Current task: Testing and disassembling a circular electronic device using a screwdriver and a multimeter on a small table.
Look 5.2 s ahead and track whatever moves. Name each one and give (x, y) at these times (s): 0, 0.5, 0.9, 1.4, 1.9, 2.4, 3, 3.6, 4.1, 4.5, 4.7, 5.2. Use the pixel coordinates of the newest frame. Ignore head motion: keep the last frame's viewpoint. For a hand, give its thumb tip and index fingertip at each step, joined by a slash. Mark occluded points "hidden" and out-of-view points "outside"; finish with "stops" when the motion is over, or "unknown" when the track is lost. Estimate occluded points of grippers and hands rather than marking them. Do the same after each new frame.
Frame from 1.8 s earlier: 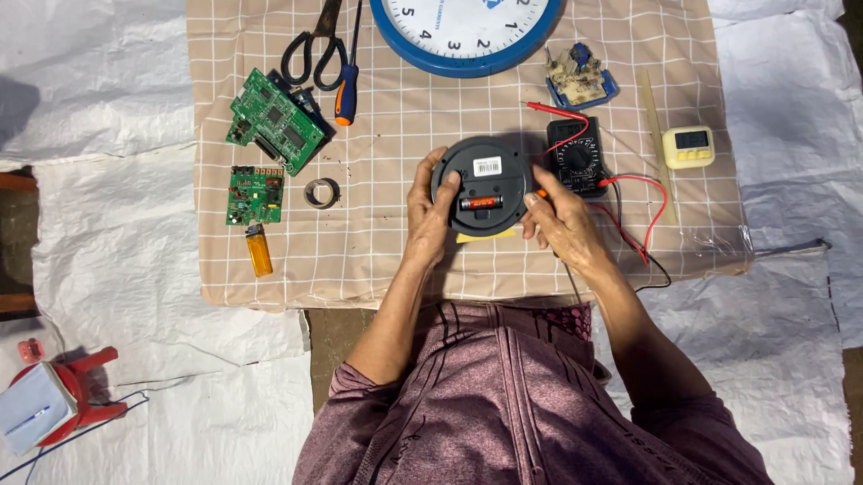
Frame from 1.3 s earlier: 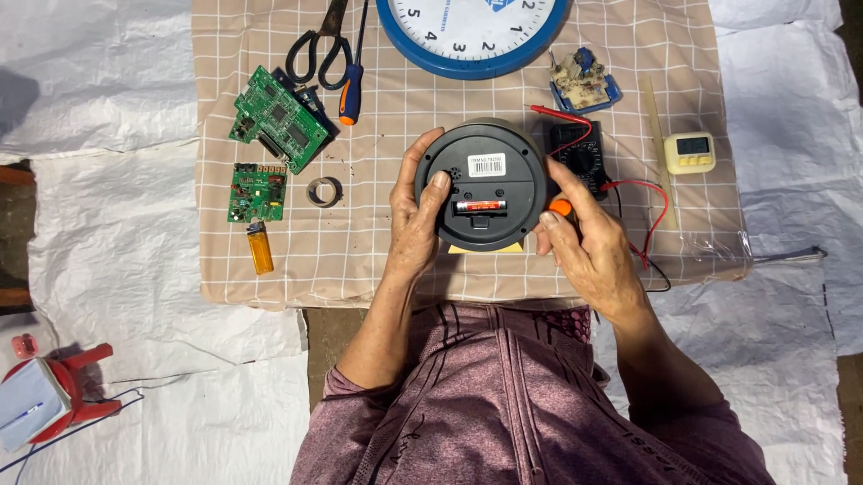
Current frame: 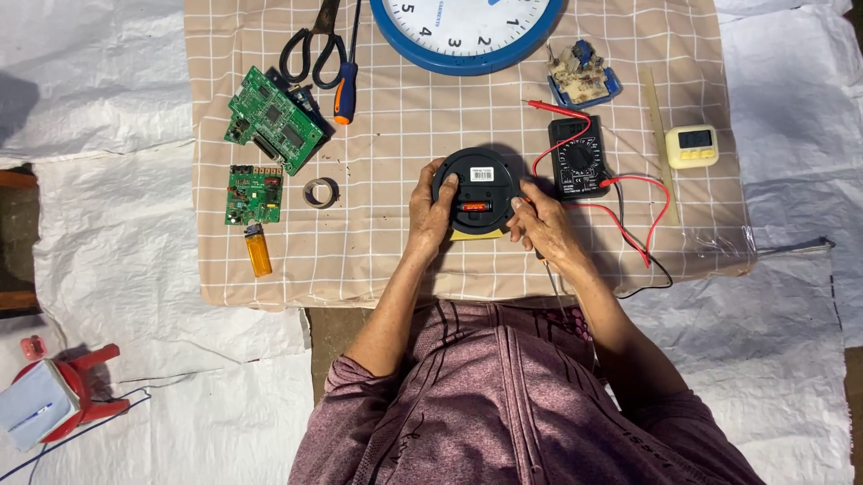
orange and black screwdriver: (538, 249) (535, 249) (611, 182) (534, 169) (518, 183) (521, 184) (521, 202) (515, 205) (524, 205) (524, 199) (518, 205) (522, 209)
left hand: (456, 177)/(451, 162) (447, 178)/(438, 167) (495, 225)/(482, 202) (494, 227)/(482, 216) stops
right hand: (516, 202)/(516, 185) (512, 201)/(512, 184) (648, 132)/(626, 121) (551, 124)/(529, 132) (528, 141)/(506, 148) (509, 186)/(507, 161) (520, 207)/(524, 192) (530, 207)/(523, 203) (536, 210)/(537, 200) (528, 205)/(531, 197) (534, 203)/(504, 179) (525, 211)/(525, 201)

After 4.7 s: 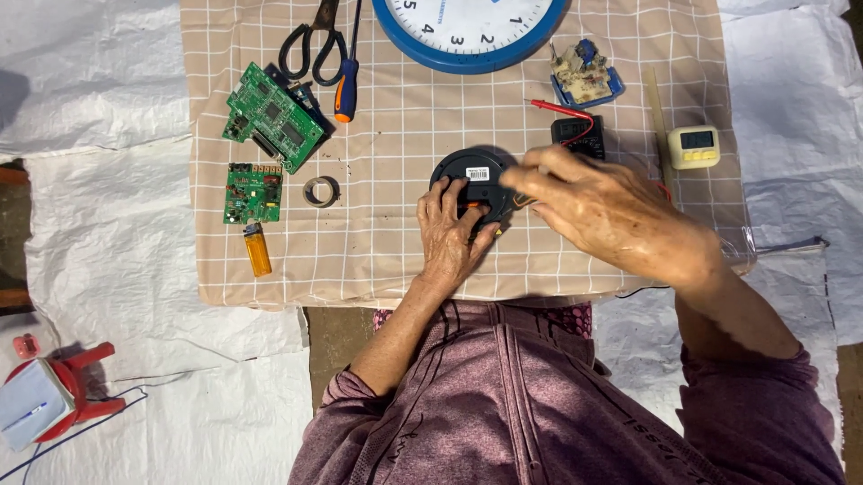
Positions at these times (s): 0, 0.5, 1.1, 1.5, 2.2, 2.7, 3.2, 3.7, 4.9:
right hand: (539, 196)/(509, 171) (530, 204)/(530, 194) (536, 199)/(518, 188) (535, 204)/(511, 198) (522, 195)/(534, 173) (523, 187)/(542, 182) (527, 181)/(529, 172) (516, 203)/(511, 173) (528, 182)/(526, 170)

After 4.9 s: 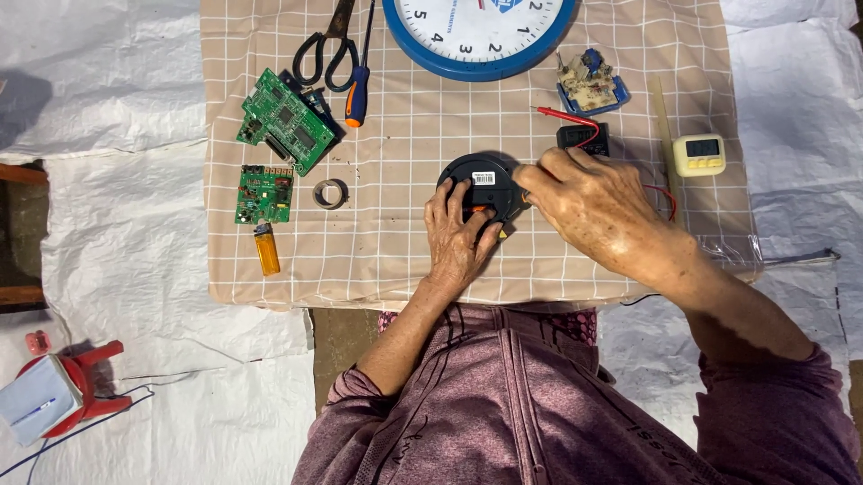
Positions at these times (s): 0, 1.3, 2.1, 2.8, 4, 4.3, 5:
left hand: (501, 222)/(491, 213) (503, 225)/(490, 214) (541, 229)/(532, 190) (545, 211)/(540, 193) (536, 201)/(536, 184) (535, 205)/(526, 181) (521, 205)/(527, 192)
right hand: (535, 189)/(534, 177) (557, 207)/(513, 187) (535, 203)/(522, 207) (532, 192)/(542, 185) (535, 195)/(534, 187) (531, 191)/(542, 177) (544, 194)/(527, 186)

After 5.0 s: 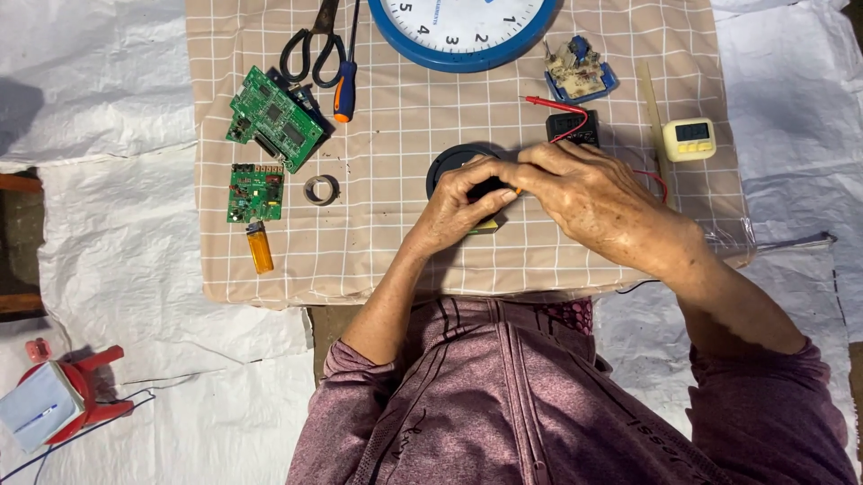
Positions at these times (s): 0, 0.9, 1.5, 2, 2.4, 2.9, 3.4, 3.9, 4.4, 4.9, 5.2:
left hand: (513, 196)/(518, 183) (518, 202)/(525, 179) (517, 204)/(524, 182) (521, 206)/(526, 190) (516, 203)/(525, 184) (522, 202)/(527, 191) (527, 208)/(534, 196) (525, 208)/(530, 189) (524, 209)/(529, 190) (520, 201)/(522, 191) (522, 201)/(520, 192)
right hand: (536, 185)/(517, 177) (527, 190)/(537, 175) (526, 186)/(544, 171) (531, 191)/(525, 180) (539, 183)/(534, 181) (538, 184)/(535, 178) (530, 182)/(535, 176) (536, 185)/(531, 176) (519, 197)/(533, 182) (527, 185)/(523, 186) (532, 180)/(524, 179)

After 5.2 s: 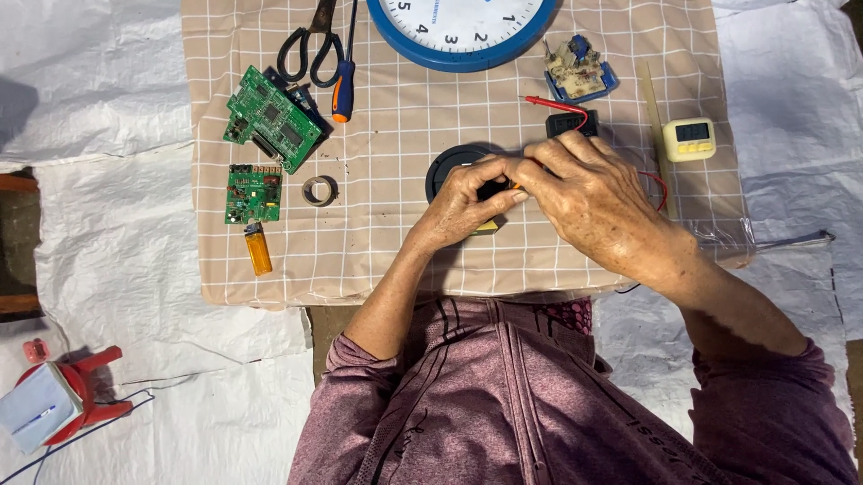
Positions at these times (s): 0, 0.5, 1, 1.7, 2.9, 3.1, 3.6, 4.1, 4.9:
orange and black screwdriver: (516, 185) (526, 172) (521, 177) (516, 184) (518, 188) (524, 187) (531, 183) (519, 193) (535, 181)
left hand: (523, 199)/(521, 190) (529, 193)/(535, 165) (522, 198)/(531, 171) (522, 207)/(531, 177) (524, 212)/(522, 197) (522, 212)/(524, 196) (521, 210)/(530, 188) stops
right hand: (534, 178)/(525, 178) (543, 167)/(524, 151) (540, 173)/(518, 161) (533, 183)/(522, 170) (512, 196)/(509, 174) (518, 191)/(519, 180) (522, 189)/(525, 166) (526, 190)/(512, 180) (521, 182)/(524, 171)

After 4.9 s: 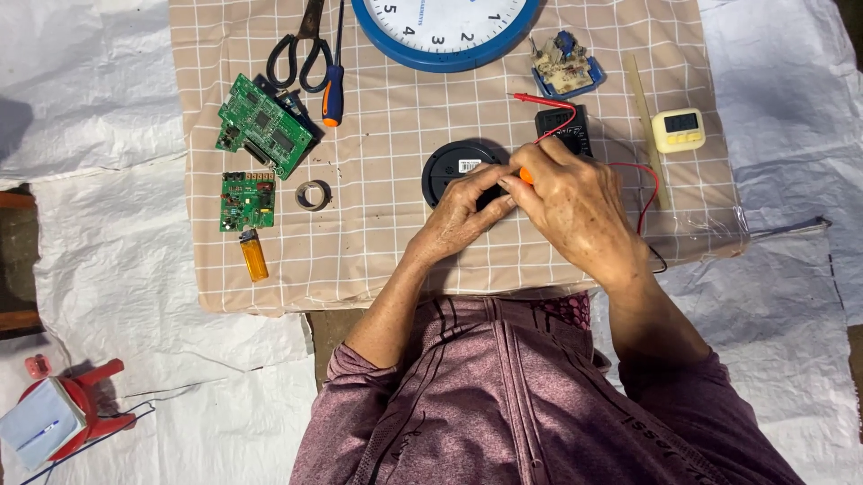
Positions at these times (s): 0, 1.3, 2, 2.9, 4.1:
orange and black screwdriver: (523, 176) (519, 176) (517, 180) (506, 173) (520, 178)
left hand: (511, 201)/(519, 181) (502, 201)/(513, 183) (483, 225)/(465, 155) (476, 220)/(461, 160) (477, 231)/(451, 163)
right hand: (509, 178)/(511, 167) (512, 179)/(524, 164) (520, 189)/(525, 177) (516, 180)/(501, 159) (523, 184)/(527, 175)

